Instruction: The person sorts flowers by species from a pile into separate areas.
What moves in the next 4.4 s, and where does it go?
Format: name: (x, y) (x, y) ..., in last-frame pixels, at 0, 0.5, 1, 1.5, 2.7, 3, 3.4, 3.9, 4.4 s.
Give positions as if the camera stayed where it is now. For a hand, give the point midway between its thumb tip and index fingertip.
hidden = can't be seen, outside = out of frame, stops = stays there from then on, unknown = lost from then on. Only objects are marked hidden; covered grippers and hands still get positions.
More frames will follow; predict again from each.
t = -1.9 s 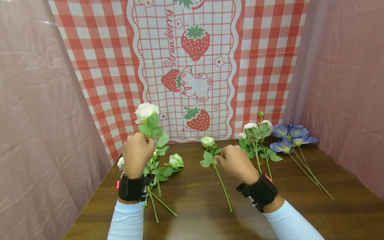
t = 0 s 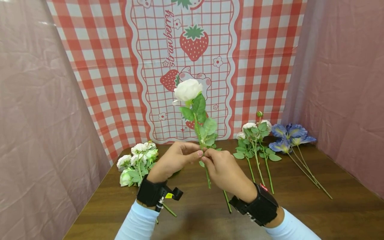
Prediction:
single white rose: (199, 125) (199, 124) (199, 122) (200, 122) (209, 119) (212, 119) (221, 122) (228, 126) (232, 136)
left hand: (208, 152) (208, 151) (208, 150) (208, 149) (199, 143) (194, 144) (184, 143) (165, 141) (149, 148)
right hand: (205, 160) (205, 158) (205, 158) (204, 157) (212, 150) (216, 148) (224, 146) (233, 148) (241, 155)

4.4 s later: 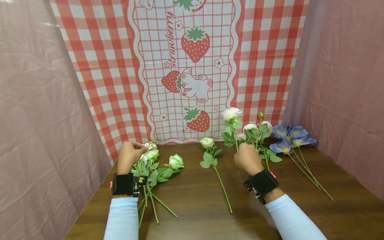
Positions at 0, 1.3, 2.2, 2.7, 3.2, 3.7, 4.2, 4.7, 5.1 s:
single white rose: (235, 137) (234, 154) stops
white two-bloom spray with bare stem: (148, 149) (148, 149) (141, 164) (138, 164) (136, 146) (150, 133) (180, 132) (200, 134) (200, 132)
left hand: (151, 148) (146, 164) (141, 164) (137, 164) (141, 148) (156, 135) (185, 138) (204, 142) (206, 141)
right hand: (242, 156) (247, 170) (248, 168) (251, 162) (252, 153) (233, 155) (207, 167) stops

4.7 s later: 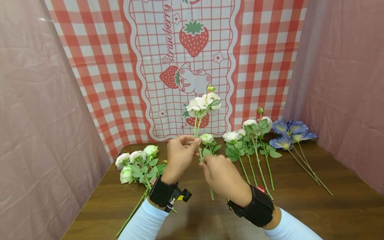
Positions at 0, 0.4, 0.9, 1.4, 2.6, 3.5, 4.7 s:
white two-bloom spray with bare stem: (197, 132) (197, 129) (197, 126) (194, 125) (192, 120) (193, 121) (200, 124)
right hand: (205, 167) (207, 165) (208, 162) (207, 162) (205, 163) (205, 161) (212, 154)

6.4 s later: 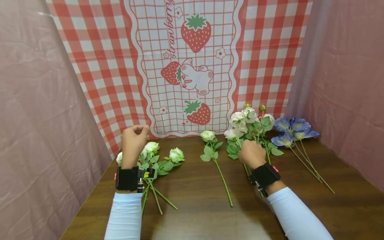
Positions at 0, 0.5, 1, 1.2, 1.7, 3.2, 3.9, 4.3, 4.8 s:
leafy white two-bloom spray with bud: (144, 171) (144, 171) (144, 171) (144, 171) (144, 171) (143, 169) (139, 169) (131, 164) (126, 155)
left hand: (153, 127) (150, 128) (153, 130) (154, 133) (152, 145) (150, 165) (143, 159) (133, 155) (126, 148)
right hand: (247, 152) (247, 158) (248, 160) (248, 161) (248, 161) (239, 151) stops

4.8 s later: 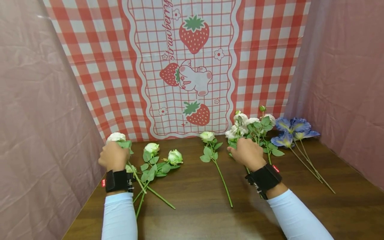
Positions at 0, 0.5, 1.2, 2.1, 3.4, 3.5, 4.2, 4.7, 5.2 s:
leafy white two-bloom spray with bud: (125, 157) (124, 143) (134, 124) (169, 116) (193, 113) stops
left hand: (126, 149) (123, 142) (138, 127) (173, 126) (181, 125) (188, 131) (206, 151) (208, 144) (207, 147)
right hand: (236, 152) (236, 151) (235, 149) (211, 153) (204, 155) stops

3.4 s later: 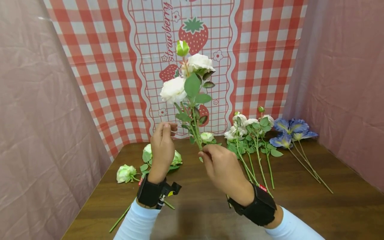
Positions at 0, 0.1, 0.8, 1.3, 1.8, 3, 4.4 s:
leafy white two-bloom spray with bud: (193, 113) (193, 112) (190, 114) (189, 113) (190, 113) (197, 107) (226, 94)
left hand: (181, 125) (188, 131) (205, 150) (207, 143) (206, 146) (203, 139) (173, 127)
right hand: (204, 154) (204, 154) (203, 151) (204, 152) (202, 153) (201, 150) (229, 129)

